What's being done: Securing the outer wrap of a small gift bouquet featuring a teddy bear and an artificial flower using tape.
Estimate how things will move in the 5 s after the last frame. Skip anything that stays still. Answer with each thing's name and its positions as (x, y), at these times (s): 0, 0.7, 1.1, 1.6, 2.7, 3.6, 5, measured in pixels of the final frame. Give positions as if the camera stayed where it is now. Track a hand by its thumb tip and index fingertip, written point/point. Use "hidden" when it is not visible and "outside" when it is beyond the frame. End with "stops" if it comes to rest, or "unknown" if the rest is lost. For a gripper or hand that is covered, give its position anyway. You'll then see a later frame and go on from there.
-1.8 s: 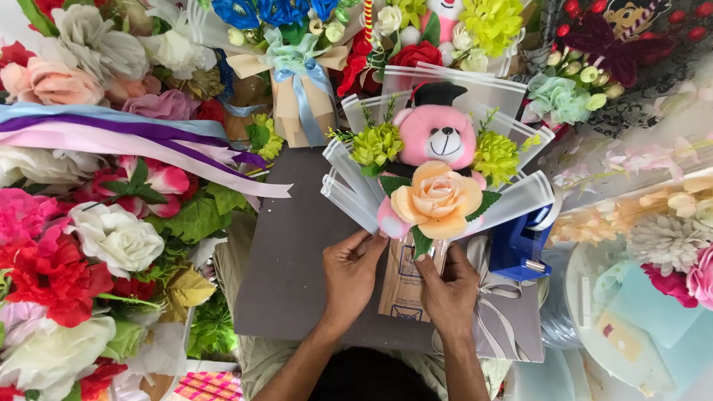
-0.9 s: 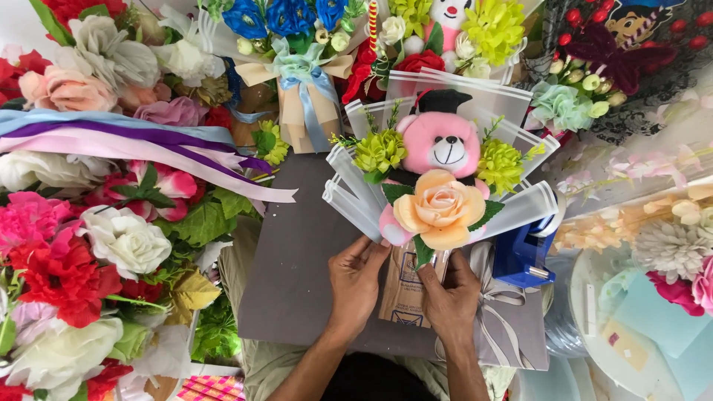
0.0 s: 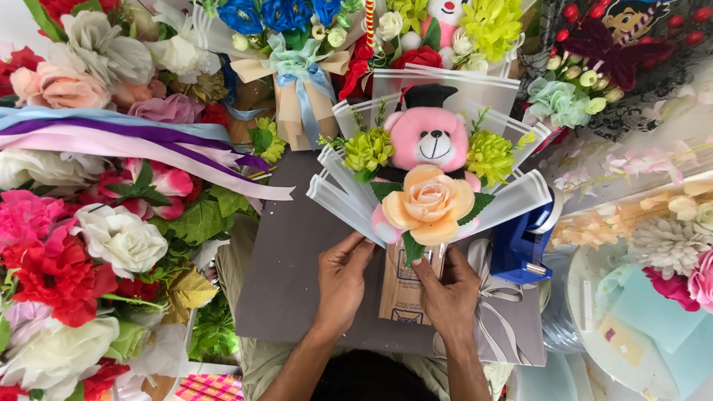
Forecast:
pink teddy bear bouquet with peach rose and translucent wrap: (428, 187) (424, 187) (419, 187) (414, 186) (415, 185) (408, 184) (417, 212)
left hand: (371, 241)/(385, 226) (376, 237)/(374, 208) (374, 239)/(365, 204) (374, 243)/(359, 210) (373, 241)/(361, 209) (367, 237)/(366, 205) (368, 266)/(360, 220)
right hand: (415, 256)/(426, 237) (413, 256)/(421, 254) (410, 255)/(419, 252) (408, 255)/(415, 246) (405, 254)/(417, 261) (398, 253)/(409, 252) (410, 282)/(421, 271)

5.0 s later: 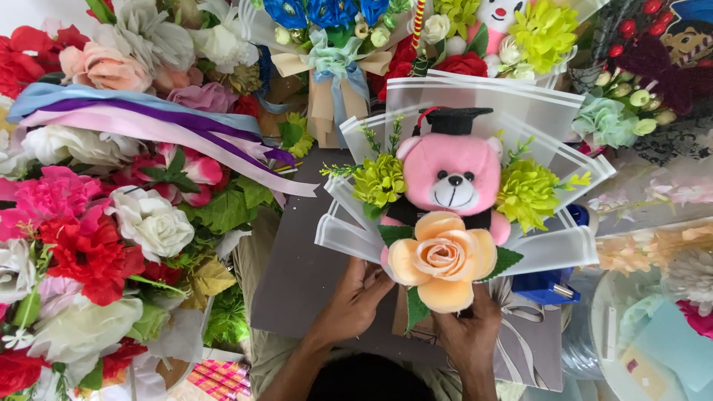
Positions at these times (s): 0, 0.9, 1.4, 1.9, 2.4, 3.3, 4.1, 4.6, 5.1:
pink teddy bear bouquet with peach rose and translucent wrap: (446, 223) (437, 208) (433, 206) (430, 209) (434, 210) (432, 224) (438, 215) stops
left hand: (392, 274)/(387, 226) (393, 266)/(388, 223) (392, 264)/(388, 223) (390, 266)/(388, 222) (393, 266)/(390, 223) (392, 275)/(401, 241) (395, 269)/(396, 235) (398, 271)/(409, 262) (397, 270)/(402, 265)
right hand: (431, 293)/(444, 283) (423, 279)/(431, 268) (419, 277)/(428, 277) (416, 280)/(425, 276) (419, 282)/(427, 272) (422, 298)/(434, 294) (421, 289)/(430, 292) (421, 289)/(425, 278) (420, 288)/(422, 284)

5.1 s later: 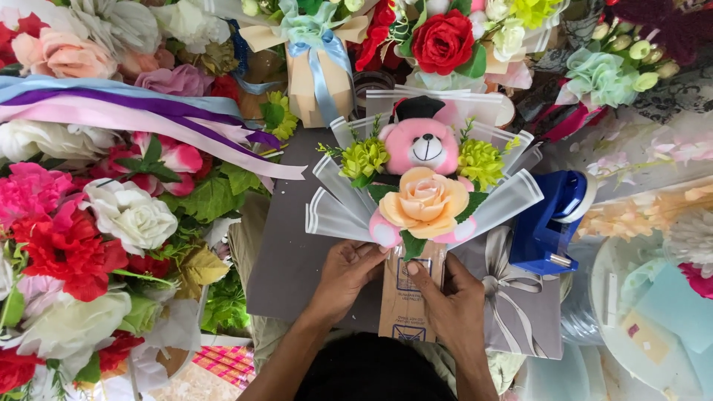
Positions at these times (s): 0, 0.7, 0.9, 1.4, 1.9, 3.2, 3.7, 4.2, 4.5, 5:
pink teddy bear bouquet with peach rose and translucent wrap: (423, 190) (421, 200) (420, 196) (408, 196) (409, 201) (407, 208) (432, 215) (444, 209) (438, 209) (428, 206)
left hand: (388, 249)/(393, 243) (382, 258)/(375, 218) (382, 256)/(378, 220) (378, 253)/(375, 221) (382, 255)/(383, 233) (374, 259)/(374, 239) (389, 270)/(387, 244) (394, 267)/(380, 222) (386, 262)/(401, 238) (376, 249)/(357, 282)
right hand: (412, 265)/(415, 261) (410, 273)/(421, 274) (410, 272)/(427, 284) (404, 267)/(407, 255) (405, 272)/(410, 261) (402, 275)/(415, 260) (425, 287)/(438, 261) (430, 282)/(438, 268) (424, 280)/(436, 263) (417, 277)/(428, 259)

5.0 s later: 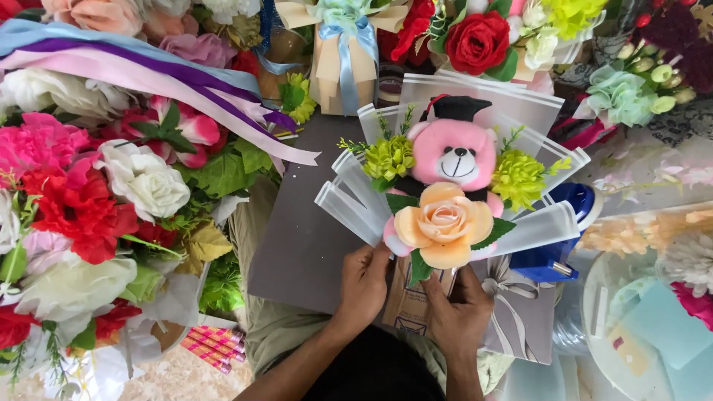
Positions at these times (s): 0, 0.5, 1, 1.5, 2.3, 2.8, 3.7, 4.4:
left hand: (389, 241)/(367, 271) (394, 248)/(401, 230) (389, 248)/(407, 240) (398, 251)/(409, 217) (397, 246)/(411, 217) (397, 246)/(413, 227) (391, 251)/(399, 231) (398, 251)/(405, 220)
right hand: (427, 272)/(439, 255) (426, 273)/(437, 262) (430, 272)/(438, 266) (429, 270)/(437, 272) (427, 269)/(436, 264) (426, 269)/(435, 272) (423, 275)/(435, 266) (427, 274)/(443, 252)

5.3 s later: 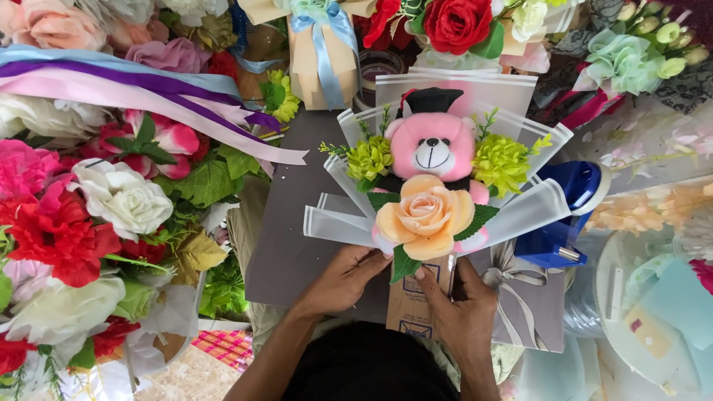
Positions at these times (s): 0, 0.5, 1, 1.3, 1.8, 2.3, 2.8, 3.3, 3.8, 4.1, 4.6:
pink teddy bear bouquet with peach rose and translucent wrap: (426, 197) (423, 198) (422, 202) (422, 204) (417, 214) (427, 195) (423, 195) (421, 194) (421, 194) (406, 194) (392, 194)
left hand: (391, 254)/(410, 242) (388, 253)/(404, 231) (387, 254)/(401, 232) (388, 257)/(405, 242) (384, 261)/(398, 252) (390, 253)/(405, 234) (389, 255)/(397, 232) (391, 252)/(392, 222) (390, 259)/(393, 247) (379, 254)/(377, 228) (375, 246)/(365, 220)
right hand: (419, 271)/(430, 261) (417, 273)/(429, 259) (417, 274)/(431, 257) (418, 277)/(433, 262) (413, 281)/(433, 281) (420, 272)/(433, 272) (418, 272)/(425, 264) (416, 272)/(422, 259) (417, 272)/(422, 257) (405, 269)/(407, 251) (399, 258)/(399, 257)

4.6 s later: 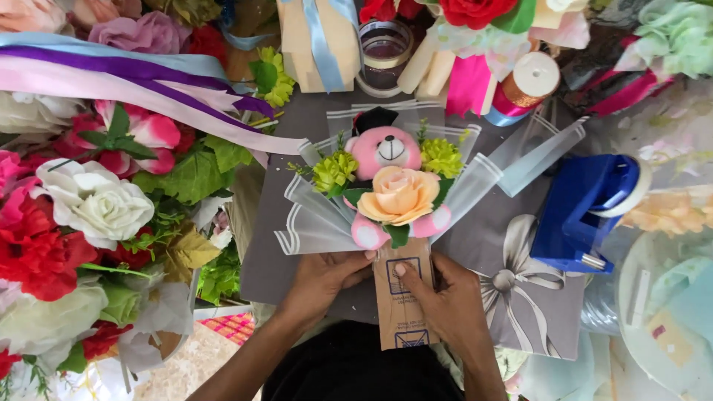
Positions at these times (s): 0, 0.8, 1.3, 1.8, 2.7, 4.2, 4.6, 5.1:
pink teddy bear bouquet with peach rose and translucent wrap: (394, 194) (387, 196) (398, 191) (400, 190) (400, 192) (410, 191) stops
left hand: (374, 254)/(365, 222) (370, 250)/(336, 218) (376, 248)/(366, 258) (373, 249)/(330, 206) (374, 249)/(336, 215) (392, 244)/(349, 226) (395, 241)/(343, 212) (396, 241)/(375, 253)
right hand: (400, 267)/(401, 262) (400, 262)/(419, 241) (399, 265)/(383, 252) (397, 268)/(383, 249) (385, 277)/(379, 253) (600, 245)/(594, 251) (612, 260)/(607, 271) (589, 271)/(586, 279)

